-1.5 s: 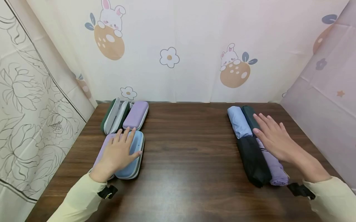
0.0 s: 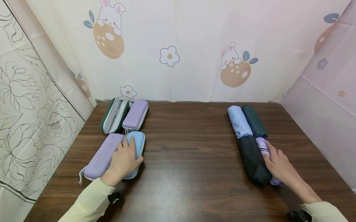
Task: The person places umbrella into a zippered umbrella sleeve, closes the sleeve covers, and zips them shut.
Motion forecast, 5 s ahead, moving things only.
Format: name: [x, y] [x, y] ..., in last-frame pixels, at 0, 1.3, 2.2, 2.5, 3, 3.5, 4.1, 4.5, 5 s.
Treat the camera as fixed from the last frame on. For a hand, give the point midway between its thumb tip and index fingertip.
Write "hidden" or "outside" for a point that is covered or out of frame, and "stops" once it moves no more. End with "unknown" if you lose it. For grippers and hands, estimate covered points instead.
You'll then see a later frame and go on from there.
light blue zippered case: [133, 155] [148, 155] [175, 156] [180, 159] stops
purple folded umbrella: [270, 161] [270, 161] [270, 161] [270, 161] [270, 161] [272, 161] [276, 160] [278, 154] [252, 151]
left hand: [141, 147] [148, 140] [171, 141] [176, 143] stops
right hand: [272, 148] [272, 149] [272, 149] [272, 149] [273, 148] [274, 148] [281, 146] [283, 140] [257, 135]

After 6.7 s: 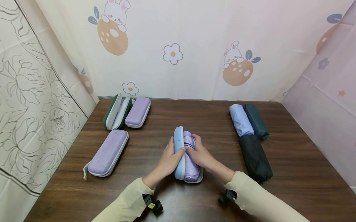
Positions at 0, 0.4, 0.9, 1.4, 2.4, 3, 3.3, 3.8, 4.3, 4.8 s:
right hand: [194, 142] [195, 143] [194, 143] [199, 146] [200, 149] [201, 151] [202, 151] [201, 152] [205, 148] [181, 182]

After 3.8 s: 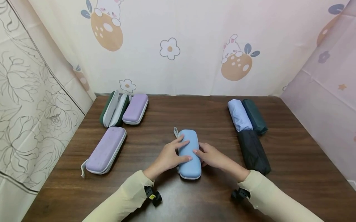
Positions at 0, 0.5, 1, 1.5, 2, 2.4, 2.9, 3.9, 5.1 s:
right hand: [199, 149] [202, 145] [179, 179] [179, 180] [176, 182] [182, 190] [183, 186] [187, 186] [210, 179]

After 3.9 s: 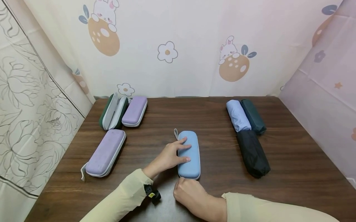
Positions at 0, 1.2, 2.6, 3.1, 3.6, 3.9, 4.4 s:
right hand: [187, 186] [209, 179] [207, 141] [206, 135] [196, 129] [189, 129] [183, 129]

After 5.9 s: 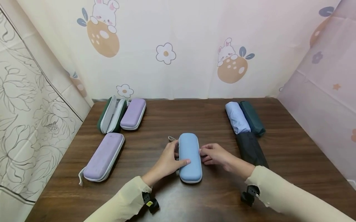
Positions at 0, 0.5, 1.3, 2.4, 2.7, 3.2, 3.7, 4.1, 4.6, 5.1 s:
light blue zippered case: [190, 157] [190, 157] [198, 131] [205, 107] [205, 108] stops
left hand: [190, 151] [189, 157] [198, 132] [206, 107] [206, 109] [206, 109] [206, 113] [196, 118] [136, 128] [108, 149]
right hand: [206, 151] [203, 156] [211, 130] [218, 106] [218, 110] [218, 110] [219, 108] [219, 110] [236, 124] [258, 148]

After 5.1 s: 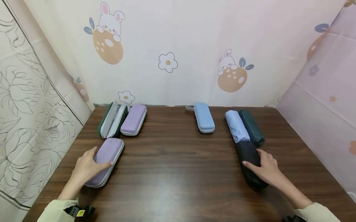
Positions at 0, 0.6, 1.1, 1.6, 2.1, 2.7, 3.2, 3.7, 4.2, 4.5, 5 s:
lavender zippered case: [105, 162] [105, 162] [116, 161] [147, 157] [171, 160] [186, 163] stops
black folded umbrella: [251, 165] [251, 165] [251, 165] [251, 165] [251, 165] [251, 165] [246, 161] [249, 161] [225, 157] [205, 156] [198, 160]
left hand: [109, 154] [108, 157] [116, 156] [146, 150] [172, 151] [187, 156] [187, 158] [187, 158] [188, 157] [188, 157] [190, 155]

